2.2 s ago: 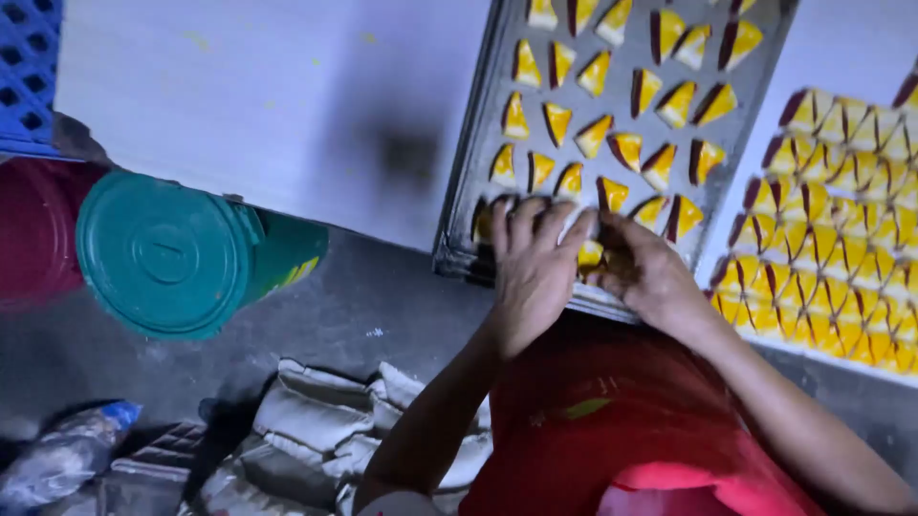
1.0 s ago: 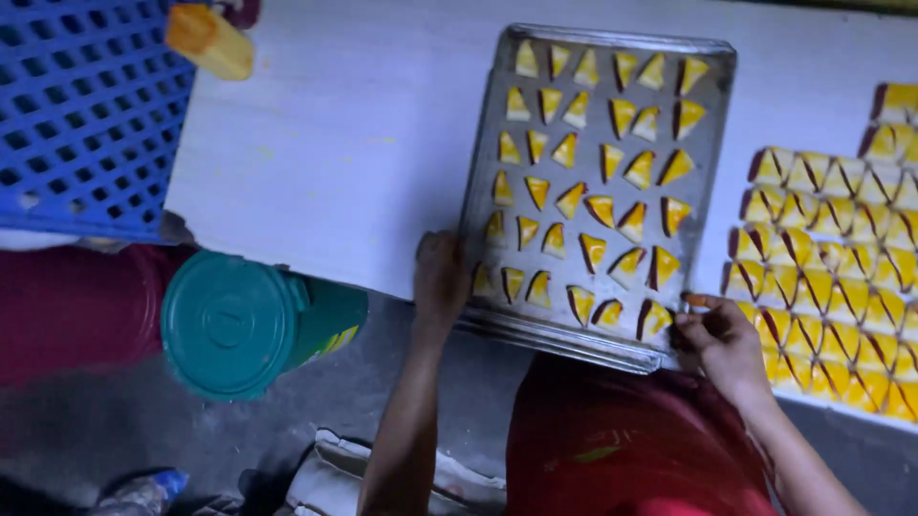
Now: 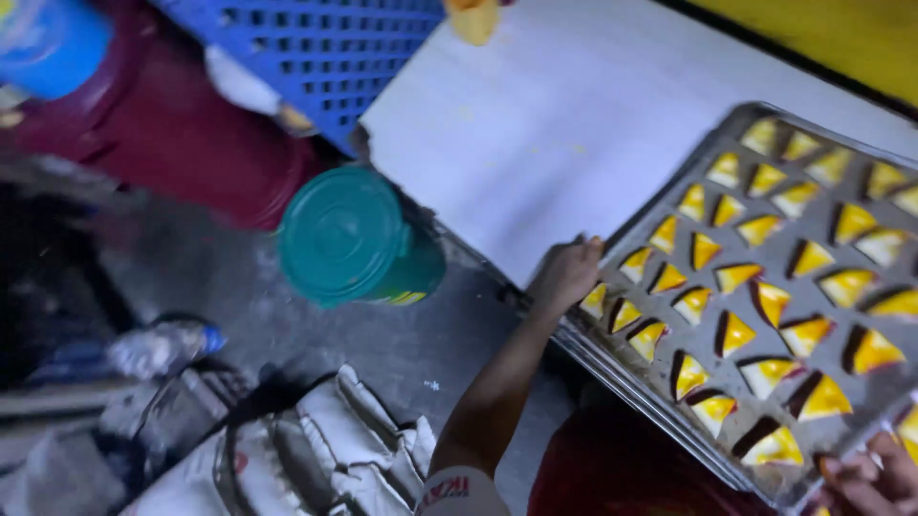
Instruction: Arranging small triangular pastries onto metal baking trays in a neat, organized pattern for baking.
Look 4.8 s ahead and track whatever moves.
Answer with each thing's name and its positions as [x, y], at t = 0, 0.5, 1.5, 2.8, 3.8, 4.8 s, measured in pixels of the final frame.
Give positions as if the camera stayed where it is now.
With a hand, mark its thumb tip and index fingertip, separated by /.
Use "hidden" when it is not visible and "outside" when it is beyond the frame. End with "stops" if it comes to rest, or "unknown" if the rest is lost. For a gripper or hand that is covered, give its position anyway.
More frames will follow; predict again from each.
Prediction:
metal baking tray: [782, 294] [561, 227] [429, 142] stops
bunch of yellow triangular pastries: hidden [858, 396] [858, 396] outside [791, 125] [874, 160]
left hand: [598, 237]/[596, 262] [366, 265]/[399, 262] [577, 242]/[583, 220] outside [777, 113]/[800, 97] [883, 136]/[905, 111]
right hand: [826, 465]/[840, 440] [622, 342]/[616, 311] [758, 513]/[760, 470] outside [808, 118]/[814, 114] [911, 166]/outside

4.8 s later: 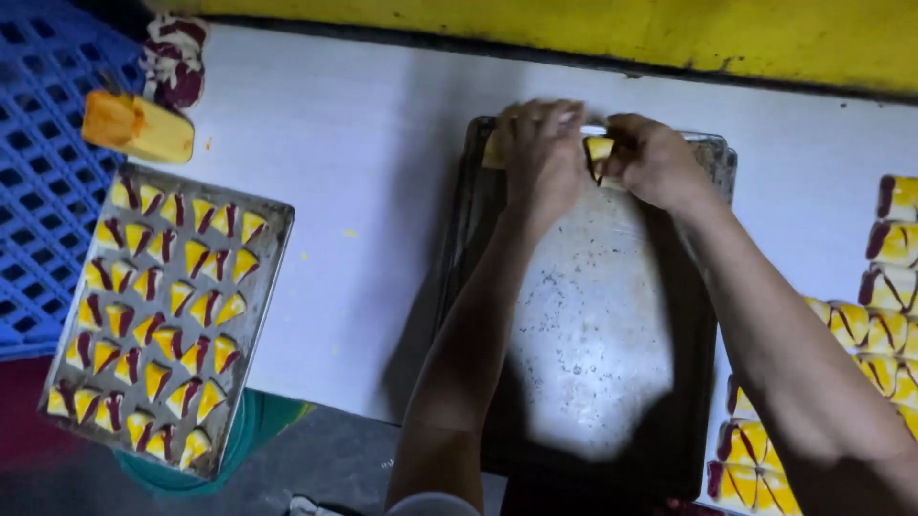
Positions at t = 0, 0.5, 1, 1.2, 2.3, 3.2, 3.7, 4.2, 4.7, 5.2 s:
bunch of yellow triangular pastries: [858, 325] [858, 325] [858, 325] [858, 325] [820, 324] [543, 206] [589, 209] [620, 205] [595, 213] [588, 206]
left hand: [579, 139]/[583, 108] [635, 167]/[646, 136] [693, 179]/[701, 165] [787, 234]/[825, 205] [805, 315]/[823, 301] [522, 205]/[531, 188] [568, 206]/[574, 176] [643, 228]/[646, 201] [712, 256]/[726, 239] [834, 379]/[847, 355]
right hand: [611, 169]/[607, 121] [658, 158]/[672, 98] [795, 161]/[851, 105] outside [824, 345]/[825, 297] [540, 218]/[544, 193] [600, 226]/[595, 197] [652, 229]/[659, 199] [849, 274]/[856, 254] [875, 376]/[884, 357]

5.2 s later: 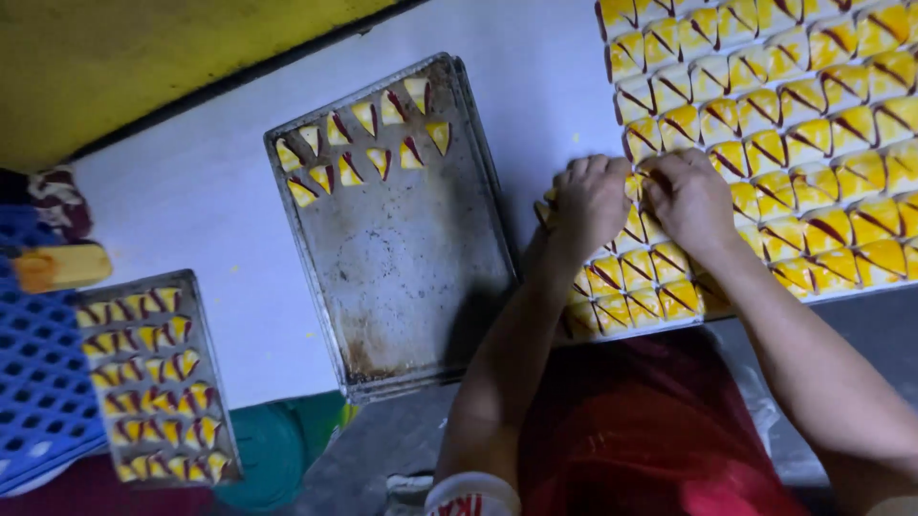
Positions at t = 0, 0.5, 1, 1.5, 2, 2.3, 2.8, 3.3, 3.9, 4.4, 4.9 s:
bunch of yellow triangular pastries: [595, 201] [577, 207] [577, 196] [503, 209] [334, 207] [352, 198] [387, 194] [410, 189] [435, 187] [436, 182] [384, 197]
left hand: [626, 200]/[624, 176] [544, 206]/[541, 194] [539, 209]/[543, 182] [463, 232]/[460, 201] [302, 235]/[284, 227] [332, 220]/[318, 202] [356, 217]/[337, 203] [388, 204]/[374, 188] [403, 203]/[394, 201] [411, 196]/[398, 192] [440, 203]/[431, 184]
right hand: [643, 183]/[643, 164] [596, 217]/[580, 187] [586, 210]/[583, 177] [494, 234]/[479, 188] [323, 223]/[319, 202] [329, 225]/[328, 201] [372, 209]/[363, 190] [406, 197]/[397, 167] [428, 189]/[423, 175] [444, 175]/[439, 170] [576, 185]/[575, 172]

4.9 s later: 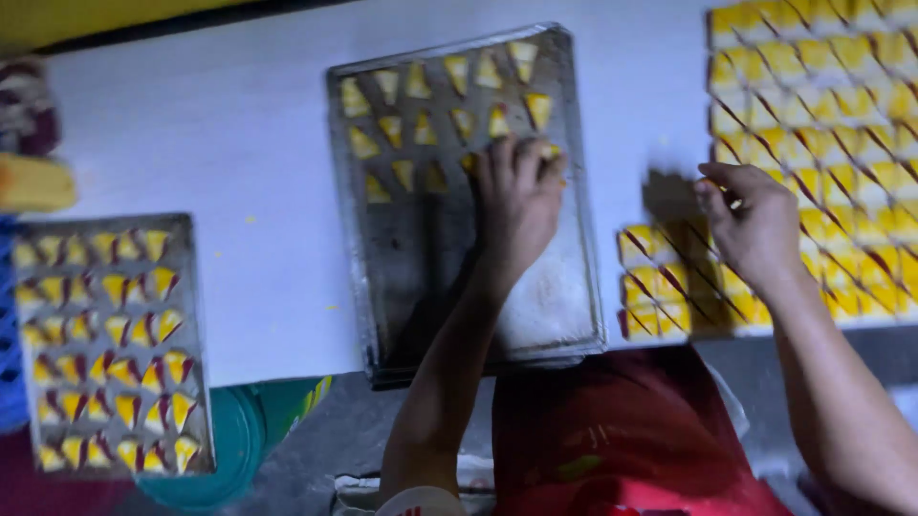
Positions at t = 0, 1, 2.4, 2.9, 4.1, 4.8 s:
bunch of yellow triangular pastries: [671, 241] [676, 243] [445, 218] [501, 232] [473, 227] [473, 227]
bunch of yellow triangular pastries: [674, 281] [674, 281] [674, 281] [674, 281] [674, 281] [655, 284]
left hand: [563, 180]/[564, 158] [707, 220]/[671, 232] [432, 238]/[417, 218] [489, 225]/[495, 213] [625, 245]/[634, 214] [633, 287]/[629, 261]
right hand: [704, 185]/[701, 171] [694, 257]/[690, 228] [435, 238]/[434, 202] [501, 251]/[491, 193] [760, 234]/[756, 218] [690, 290]/[686, 261]

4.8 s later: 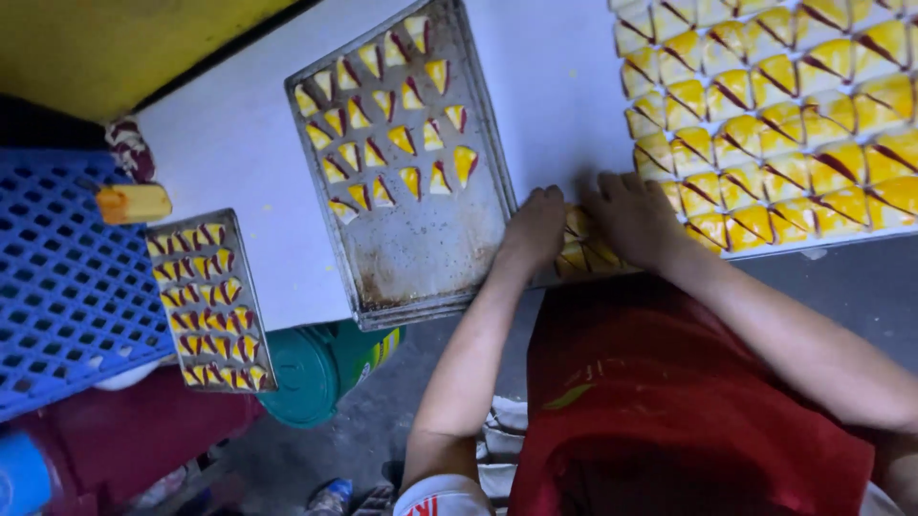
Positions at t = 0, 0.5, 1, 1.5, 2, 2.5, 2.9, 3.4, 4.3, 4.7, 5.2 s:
bunch of yellow triangular pastries: [581, 222] [474, 237] [357, 238] [388, 232] [409, 237] [435, 225] [399, 211] stops
bunch of yellow triangular pastries: [591, 258] [591, 258] [591, 258] [591, 258] [591, 258] [591, 258] [591, 258] [622, 260] [411, 288] [374, 291] [397, 281]
left hand: [555, 227]/[554, 202] [453, 244]/[435, 216] [339, 243]/[314, 221] [377, 241]/[363, 230] [404, 232]/[396, 227] [434, 233]/[412, 218] [532, 252]/[533, 223] [592, 263]/[606, 213] [391, 294]/[386, 275] [354, 297]/[326, 278] [378, 289]/[365, 267]
right hand: [592, 225]/[588, 196] [469, 248]/[466, 229] [359, 257]/[362, 231] [394, 253]/[392, 225] [417, 243]/[407, 192] [456, 225]/[454, 212] [622, 203]/[625, 188] [659, 250]/[653, 228] [408, 293]/[407, 276] [393, 292]/[391, 274] [404, 282]/[407, 264]

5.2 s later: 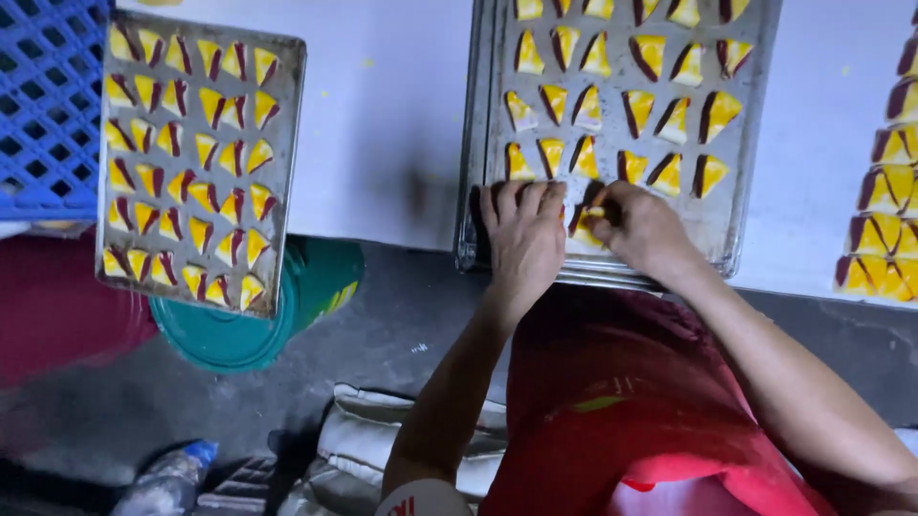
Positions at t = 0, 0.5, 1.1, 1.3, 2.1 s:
metal baking tray: [624, 93] [624, 93] [624, 93] [624, 93] [639, 115]
bunch of yellow triangular pastries: [585, 222] [614, 228] [655, 232] [654, 233] [625, 226]
left hand: [559, 223]/[561, 188] [590, 228]/[595, 205] [655, 246]/[670, 218] [661, 245]/[668, 220] [522, 109]/[506, 115]
right hand: [594, 226]/[597, 206] [628, 243]/[625, 208] [681, 250]/[699, 189] [724, 263]/[732, 225] [755, 243]/[756, 228]

